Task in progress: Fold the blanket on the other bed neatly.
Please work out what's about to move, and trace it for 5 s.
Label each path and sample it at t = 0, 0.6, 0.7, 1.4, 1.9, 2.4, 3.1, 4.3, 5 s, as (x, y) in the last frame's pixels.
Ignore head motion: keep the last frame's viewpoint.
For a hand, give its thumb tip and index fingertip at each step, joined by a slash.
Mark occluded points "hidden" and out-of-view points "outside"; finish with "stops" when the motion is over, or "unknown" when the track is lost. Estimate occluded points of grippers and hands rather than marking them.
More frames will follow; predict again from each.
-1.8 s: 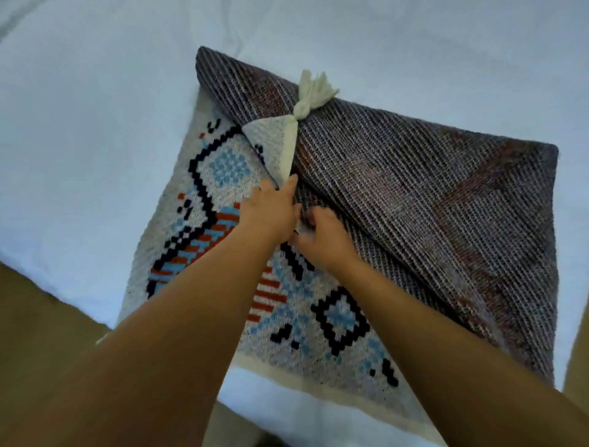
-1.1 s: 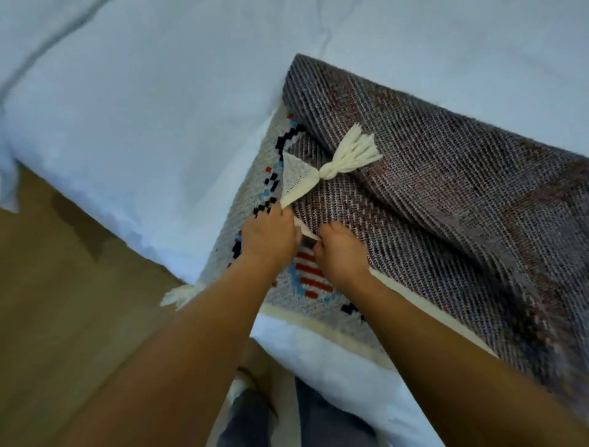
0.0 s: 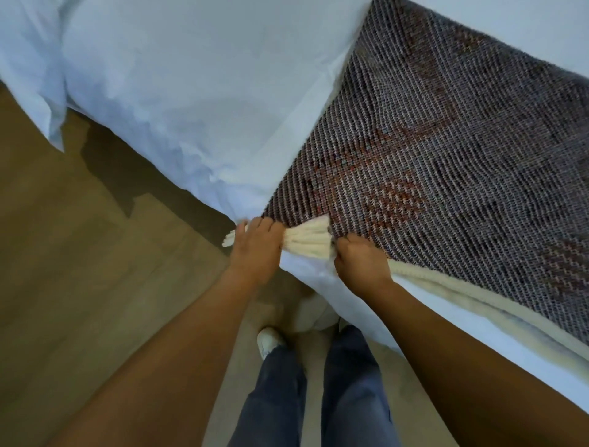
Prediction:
patterned knitted blanket with tassels: (442, 157) (481, 174) (494, 173) (499, 184) (506, 186) (535, 198) (582, 187) (433, 142) (403, 129)
left hand: (273, 240)/(275, 233) (332, 253)/(333, 244) (371, 259)/(374, 249) (431, 294)/(425, 275) (558, 332)/(564, 308) (571, 340)/(565, 327) outside (355, 79)/(348, 94) (320, 145)/(312, 149)
right hand: (341, 249)/(338, 243) (383, 275)/(380, 264) (430, 288)/(427, 278) (472, 313)/(476, 307) outside outside outside (319, 180)/(322, 182) (280, 194)/(288, 188)

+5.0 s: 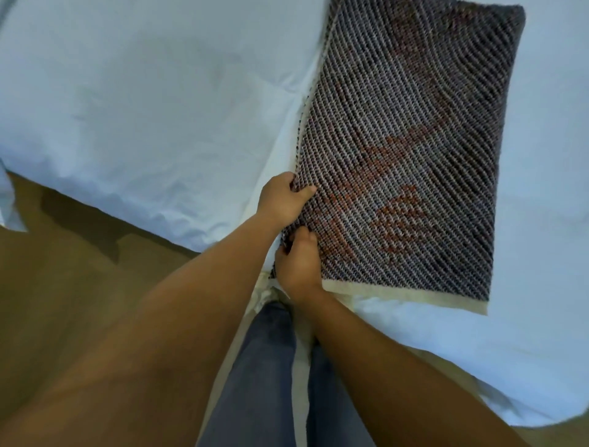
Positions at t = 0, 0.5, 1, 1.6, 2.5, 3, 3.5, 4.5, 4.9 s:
patterned knitted blanket with tassels: (400, 152) (403, 159) (397, 163) (389, 128) (403, 118) (433, 164) (414, 235) (407, 216) (397, 211)
left hand: (314, 184)/(305, 186) (313, 202)/(297, 189) (343, 81)/(327, 86) (329, 25)/(318, 32) outside outside (298, 261)/(302, 251) (440, 174)/(433, 130) (426, 209)/(401, 147)
right hand: (284, 244)/(290, 232) (255, 265)/(266, 235) (368, 108)/(370, 100) (368, 25)/(367, 9) (465, 11)/(514, 7) outside (507, 274)/(508, 257) (497, 139)/(468, 154) (474, 168)/(467, 168)

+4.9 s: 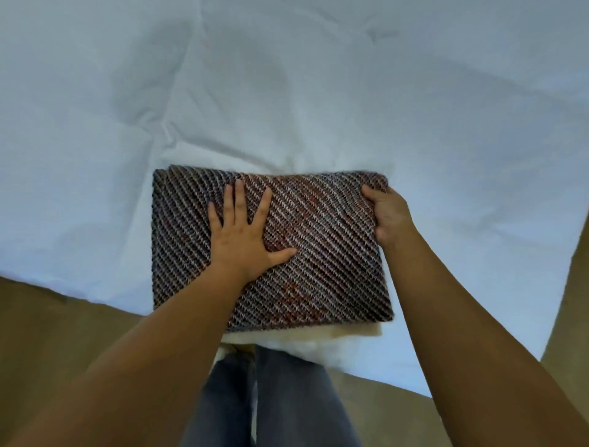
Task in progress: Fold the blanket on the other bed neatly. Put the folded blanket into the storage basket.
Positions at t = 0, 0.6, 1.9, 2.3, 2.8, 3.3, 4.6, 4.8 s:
patterned knitted blanket with tassels: (276, 247) (273, 249) (273, 247) (268, 288) outside outside outside outside
left hand: (298, 245)/(263, 183) (242, 221)/(218, 180) (203, 240)/(161, 226) (188, 280)/(176, 259) outside outside outside outside
right hand: (356, 190)/(356, 187) (306, 220)/(324, 185) (330, 247)/(375, 231) (341, 288)/(368, 271) outside outside outside outside

